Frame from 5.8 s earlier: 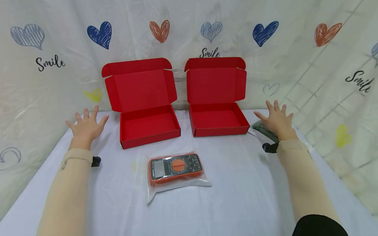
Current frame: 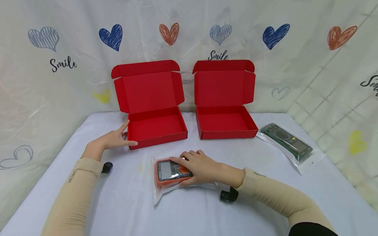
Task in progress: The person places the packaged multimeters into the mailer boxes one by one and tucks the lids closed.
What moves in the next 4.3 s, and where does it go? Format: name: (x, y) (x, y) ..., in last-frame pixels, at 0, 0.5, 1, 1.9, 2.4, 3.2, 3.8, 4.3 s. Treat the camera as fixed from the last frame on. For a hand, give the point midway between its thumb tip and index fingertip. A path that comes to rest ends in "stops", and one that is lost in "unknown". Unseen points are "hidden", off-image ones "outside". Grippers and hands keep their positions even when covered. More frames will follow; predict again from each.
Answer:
bagged orange multimeter: (182, 170) (182, 166) (181, 158) (177, 144) (171, 136) (164, 124) (159, 118) (159, 118)
right hand: (179, 173) (181, 168) (181, 160) (176, 145) (169, 137) (163, 126) (159, 119) (158, 118)

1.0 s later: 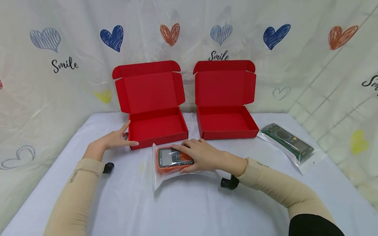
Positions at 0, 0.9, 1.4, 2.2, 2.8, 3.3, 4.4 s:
bagged orange multimeter: (182, 158) (177, 144) (171, 136) (165, 125) (160, 119) (160, 118) (157, 124)
right hand: (181, 160) (177, 145) (170, 137) (164, 126) (160, 119) (159, 119) (156, 125)

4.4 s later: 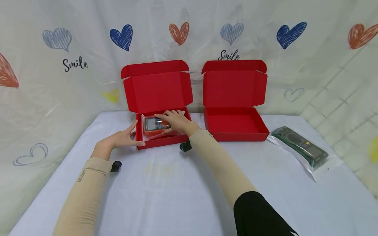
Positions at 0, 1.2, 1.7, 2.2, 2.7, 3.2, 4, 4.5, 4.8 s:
left hand: (146, 131) (145, 131) (145, 131) (145, 129) (144, 124) (135, 107) (135, 100) (136, 102) (136, 104)
right hand: (163, 125) (164, 129) (163, 129) (165, 126) (181, 111) (197, 107) (197, 100) (196, 101) (196, 103)

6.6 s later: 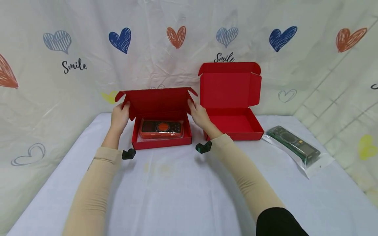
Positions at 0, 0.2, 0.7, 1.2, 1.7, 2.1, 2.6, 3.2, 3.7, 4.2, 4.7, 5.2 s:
red cardboard mailer box: (161, 119) (160, 118) (160, 119) (160, 120) (160, 121) (161, 123) (161, 124) (161, 125) stops
left hand: (134, 102) (135, 100) (133, 99) (134, 101) (133, 104) (133, 107) (133, 113) (126, 108) (130, 103) (137, 105) (140, 110) (140, 115)
right hand: (194, 100) (193, 99) (192, 98) (194, 100) (193, 101) (194, 104) (193, 107) (199, 106) (199, 105) (192, 102) (191, 107) (191, 114)

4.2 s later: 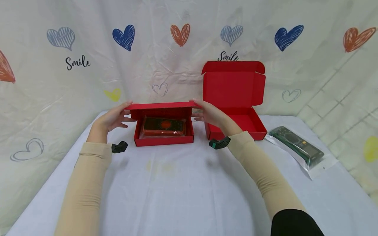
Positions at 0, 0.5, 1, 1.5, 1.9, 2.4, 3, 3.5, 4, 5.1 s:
left hand: (140, 103) (143, 108) (143, 113) (143, 116) (144, 116) (145, 120) (146, 122) (147, 124) (151, 122) unknown
right hand: (195, 101) (194, 106) (194, 113) (193, 117) (193, 119) (192, 122) (191, 127) (190, 131) (185, 132) (185, 137)

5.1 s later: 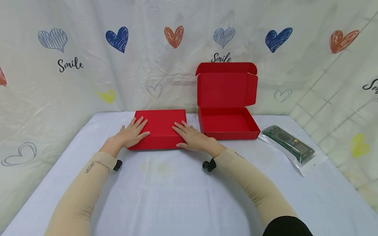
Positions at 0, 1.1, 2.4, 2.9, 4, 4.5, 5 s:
right hand: (180, 137) (193, 136) (193, 142) (192, 142) (194, 144) (183, 137) (180, 133)

